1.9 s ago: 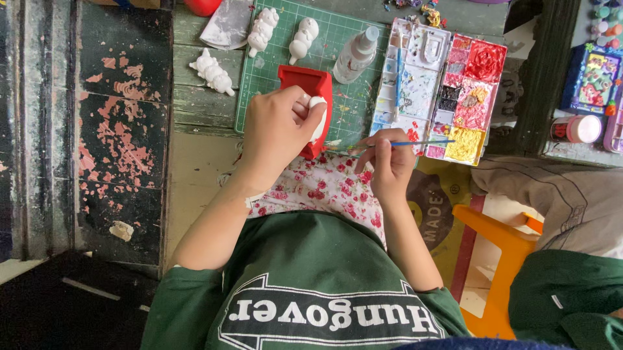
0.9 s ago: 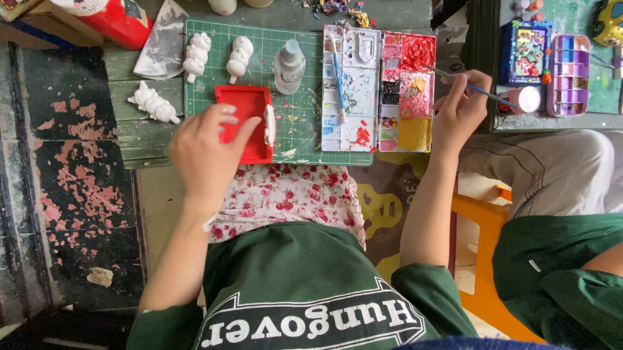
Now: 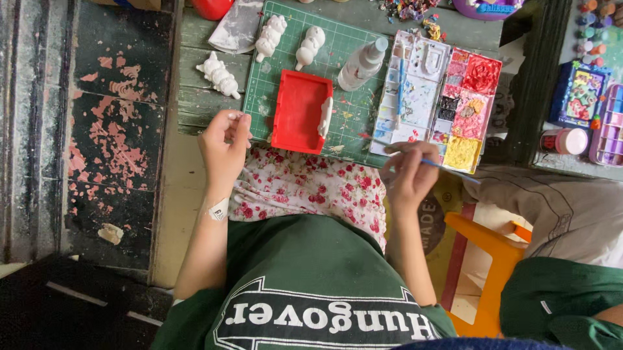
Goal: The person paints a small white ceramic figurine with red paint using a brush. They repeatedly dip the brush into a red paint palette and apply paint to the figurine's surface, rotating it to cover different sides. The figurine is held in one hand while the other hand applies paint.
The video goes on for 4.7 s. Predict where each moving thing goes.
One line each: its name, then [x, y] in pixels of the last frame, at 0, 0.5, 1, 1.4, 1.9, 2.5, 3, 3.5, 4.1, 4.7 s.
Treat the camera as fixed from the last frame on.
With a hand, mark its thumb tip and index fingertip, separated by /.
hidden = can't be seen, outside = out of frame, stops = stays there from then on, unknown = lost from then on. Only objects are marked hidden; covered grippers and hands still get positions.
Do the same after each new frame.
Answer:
blue-handled paintbrush: [421, 158] [389, 168] [423, 161] [535, 137] [459, 186] [453, 197] [451, 198] [408, 180] [382, 170] [381, 162]
right hand: [417, 151]/[411, 151] [386, 161]/[381, 160] [422, 153]/[417, 154] [549, 131]/[531, 130] [466, 183]/[462, 182] [448, 190]/[448, 185] [443, 193]/[442, 186] [396, 175]/[399, 174] [372, 167]/[373, 163] [375, 160]/[376, 158]

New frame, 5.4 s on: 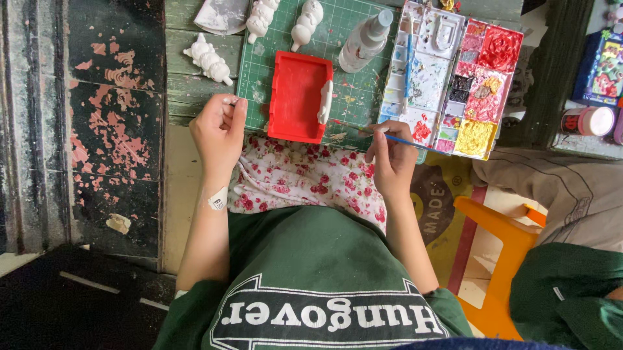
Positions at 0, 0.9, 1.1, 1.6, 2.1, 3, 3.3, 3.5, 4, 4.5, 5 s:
red and white ceramic tray figurine: [300, 97] [299, 92] [300, 92] [312, 115] [311, 126] [304, 114] [302, 108] [303, 108] [307, 108] [309, 108] [313, 109]
blue-handled paintbrush: [388, 137] [409, 153] [409, 154] [423, 160] [408, 137] [373, 215] [385, 211] [383, 210] [401, 140] [394, 132] [397, 160]
left hand: [242, 100]/[238, 106] [333, 103]/[315, 113] [335, 100]/[315, 110] [304, 109]/[299, 125] [296, 121]/[301, 137] [288, 109]/[301, 114] [287, 105]/[299, 114] [291, 105]/[297, 120] [307, 116]/[305, 113] [315, 123]/[311, 116] [317, 123]/[313, 114]
right hand: [378, 133]/[378, 130] [398, 147]/[400, 143] [398, 148]/[399, 145] [418, 157]/[413, 154] [408, 136]/[403, 132] [364, 191]/[364, 199] [371, 185]/[371, 196] [370, 185]/[370, 191] [391, 128]/[382, 122] [378, 114]/[372, 110] [382, 140]/[379, 135]

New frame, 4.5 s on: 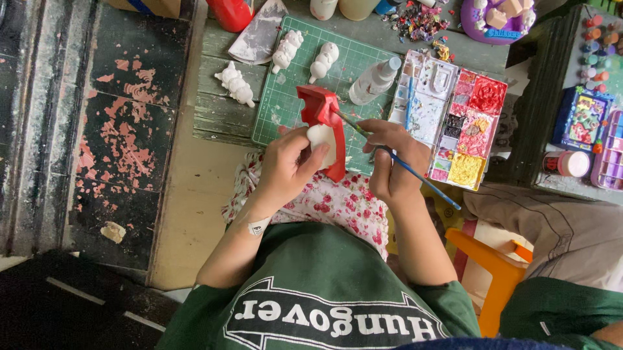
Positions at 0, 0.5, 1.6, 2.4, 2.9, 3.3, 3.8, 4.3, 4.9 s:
red and white ceramic tray figurine: [323, 133] [326, 134] [322, 129] [319, 126] [320, 126] [318, 124] [317, 125] [321, 130] [312, 125]
blue-handled paintbrush: [395, 158] [397, 182] [401, 218] [386, 210] [392, 204] [409, 199] [397, 218] [412, 199] [392, 222]
left hand: [327, 146]/[323, 140] [329, 147]/[325, 138] [325, 138]/[321, 139] [325, 137]/[320, 137] [327, 138]/[320, 138] [324, 135]/[320, 133] [310, 131]/[314, 131] [310, 136]/[315, 136] [294, 120]/[303, 136]
right hand: [383, 142]/[377, 139] [385, 164]/[382, 160] [387, 203]/[386, 203] [381, 189]/[375, 189] [381, 186]/[372, 185] [395, 189]/[387, 182] [386, 199]/[381, 197] [397, 185]/[386, 185] [381, 200]/[373, 200]

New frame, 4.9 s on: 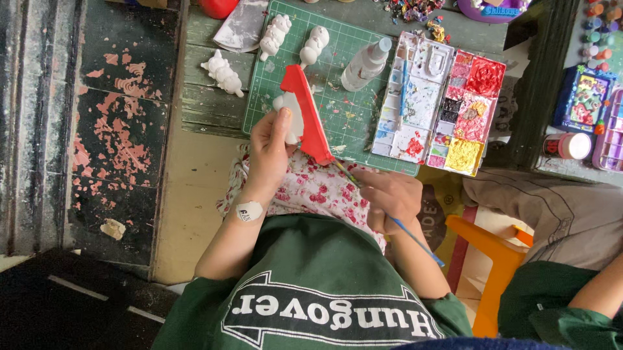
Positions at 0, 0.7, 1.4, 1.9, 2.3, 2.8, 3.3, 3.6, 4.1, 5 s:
red and white ceramic tray figurine: [304, 115] [301, 117] [305, 118] [301, 115] [298, 114] [295, 110] [296, 111] [295, 110] [296, 111] [266, 104]
blue-handled paintbrush: [387, 212] [377, 207] [409, 165] [395, 154] [397, 157] [407, 155] [406, 151] [403, 161] [397, 166] [448, 168]
left hand: [284, 110]/[295, 127] [277, 111]/[293, 114] [276, 109]/[294, 106] [268, 110]/[286, 103] [260, 103]/[280, 97] [264, 102]/[279, 118] [260, 104]/[281, 97] [258, 107]/[280, 102] [258, 106]/[278, 99] [225, 104]/[247, 98]
right hand: [376, 190]/[368, 191] [367, 183]/[364, 186] [400, 163]/[390, 158] [395, 149]/[382, 151] [397, 151]/[385, 152] [399, 149]/[397, 146] [400, 145]/[393, 145] [392, 153]/[387, 152] [380, 160]/[378, 156] outside

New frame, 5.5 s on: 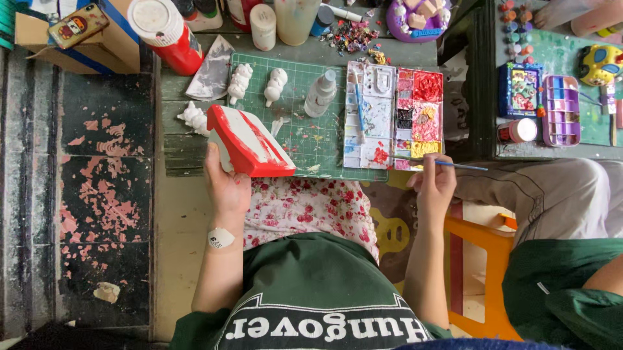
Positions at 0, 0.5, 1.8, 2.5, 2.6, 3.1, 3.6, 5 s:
red and white ceramic tray figurine: [247, 143] [235, 143] [262, 145] [274, 145] [274, 145] [271, 146] [270, 145] [261, 153]
blue-handled paintbrush: [436, 162] [411, 182] [406, 169] [369, 175] [369, 174] [365, 169] [357, 170] [410, 183]
left hand: [208, 146]/[227, 127] [194, 150]/[213, 131] [224, 146]/[243, 129] [236, 147]/[257, 133] [236, 152]/[256, 138] [232, 151]/[255, 137] [231, 149]/[255, 144] [222, 152]/[246, 142]
right hand: [430, 155]/[428, 155] [404, 173]/[406, 170] [412, 164]/[405, 166] [368, 170]/[362, 172] [365, 169]/[359, 171] [370, 161]/[364, 166] [369, 160]/[361, 165] [406, 172]/[404, 169]

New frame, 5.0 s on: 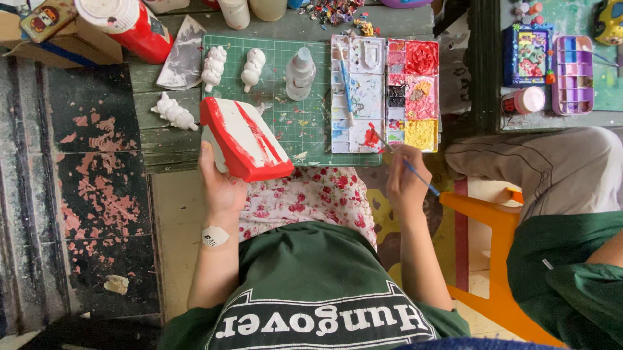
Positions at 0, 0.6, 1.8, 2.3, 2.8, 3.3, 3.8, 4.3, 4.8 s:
red and white ceramic tray figurine: [244, 140] [257, 136] [257, 138] [254, 133] [260, 134] [261, 133] [280, 151] stops
blue-handled paintbrush: [406, 163] [408, 155] [360, 163] [368, 166] [376, 165] [401, 155] [378, 143] stops
left hand: [201, 142]/[227, 130] [212, 139]/[240, 123] [207, 143]/[243, 125] [207, 142]/[242, 126] [215, 138]/[245, 129] [221, 135]/[242, 132] [276, 167]/[276, 163] [283, 171]/[282, 166] [290, 171]/[281, 169]
right hand: [402, 151]/[399, 148] [405, 148]/[398, 149] [364, 155]/[355, 161] [373, 161]/[364, 164] [376, 162]/[369, 159] [402, 149]/[392, 151] [375, 137]/[371, 135] [371, 132]/[365, 134] [364, 139]/[361, 139]

